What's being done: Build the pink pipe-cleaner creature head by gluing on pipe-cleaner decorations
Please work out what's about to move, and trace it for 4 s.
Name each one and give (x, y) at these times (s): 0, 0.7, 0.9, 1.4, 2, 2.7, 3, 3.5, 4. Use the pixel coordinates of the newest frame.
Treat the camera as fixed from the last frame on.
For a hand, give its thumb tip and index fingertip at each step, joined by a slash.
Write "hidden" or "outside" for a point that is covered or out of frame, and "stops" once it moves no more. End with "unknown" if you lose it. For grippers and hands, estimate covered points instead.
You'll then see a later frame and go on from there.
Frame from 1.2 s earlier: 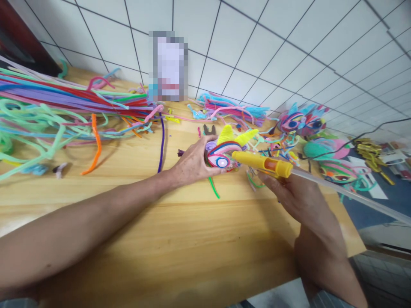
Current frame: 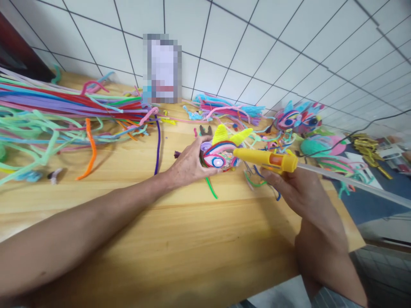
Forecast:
yellow hot glue gun: (268, 160) (270, 153) (266, 154) (264, 154) (264, 154) (264, 153) (266, 152) (352, 167) (314, 177)
left hand: (221, 171)/(214, 140) (218, 169)/(207, 142) (217, 168)/(207, 142) (218, 167)/(207, 143) (218, 167)/(207, 143) (217, 168)/(207, 143) (217, 167)/(207, 143) (217, 167)/(205, 142) (216, 169)/(202, 142)
right hand: (261, 170)/(266, 176) (268, 162)/(284, 173) (267, 163)/(281, 173) (266, 163)/(280, 173) (266, 163)/(279, 172) (265, 164)/(279, 172) (266, 163)/(276, 172) (340, 172)/(338, 178) (312, 181)/(311, 181)

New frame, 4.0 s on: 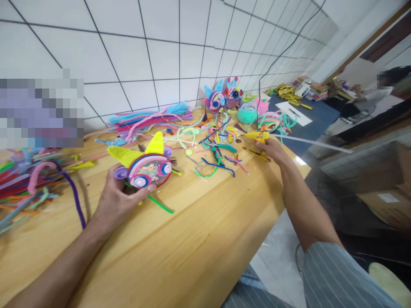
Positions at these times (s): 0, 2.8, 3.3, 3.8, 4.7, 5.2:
yellow hot glue gun: (258, 139) (251, 145) stops
short green pipe cleaner: (161, 204) (154, 161) (156, 160) (156, 161) (153, 161) (153, 163)
left hand: (157, 187)/(131, 168) (159, 188)/(139, 161) unknown
right hand: (256, 144)/(256, 144) (156, 152)/(168, 152) (162, 152)/(167, 154) (161, 156)/(166, 158) (167, 155)/(164, 159) (169, 160)/(165, 163)

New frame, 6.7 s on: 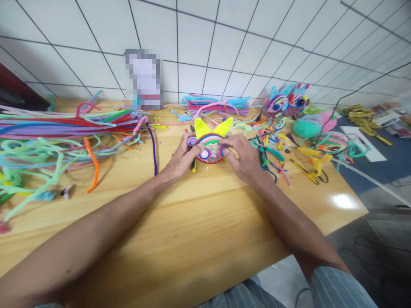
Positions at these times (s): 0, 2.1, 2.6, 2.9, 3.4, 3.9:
right hand: (224, 150)/(217, 144) (219, 154)/(214, 142) stops

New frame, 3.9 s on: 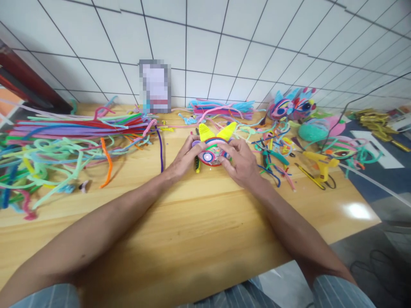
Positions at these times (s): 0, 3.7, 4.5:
short green pipe cleaner: (215, 146) (223, 155) (230, 153)
right hand: (221, 157)/(215, 144) (229, 153)/(224, 153) (226, 157)/(226, 153)

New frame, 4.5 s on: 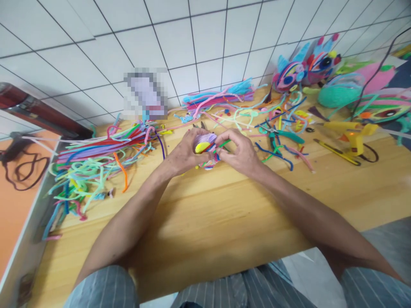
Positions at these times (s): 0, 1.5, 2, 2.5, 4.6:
pink pipe-cleaner creature head with yellow ears: (207, 148) hidden (204, 141) (198, 134) (200, 136)
short green pipe cleaner: (223, 145) (222, 150) (228, 146) (216, 138) (215, 134)
green-handled pliers: (275, 133) (275, 133) (275, 133) (275, 133) (285, 143)
right hand: (221, 150)/(218, 146) (218, 151)/(217, 152) (221, 143)/(221, 148) (285, 116)/(286, 126) (271, 146)/(264, 152)

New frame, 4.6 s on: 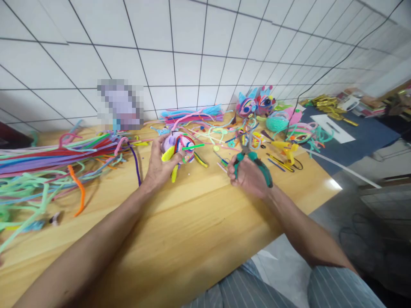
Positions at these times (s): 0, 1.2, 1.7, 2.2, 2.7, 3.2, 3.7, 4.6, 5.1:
short green pipe cleaner: (193, 147) (197, 146) (195, 141) (199, 143) (203, 145) (203, 145) (203, 145) (197, 149) (198, 149)
green-handled pliers: (247, 155) (212, 267) (211, 172) (200, 162) (196, 156) stops
right hand: (238, 157)/(233, 162) (248, 295)/(198, 283) (208, 188)/(209, 171) (200, 174)/(202, 154) (198, 168)/(201, 149) (195, 166)/(200, 150) (197, 168)/(203, 151) (195, 166)/(200, 154) (195, 169)/(199, 152)

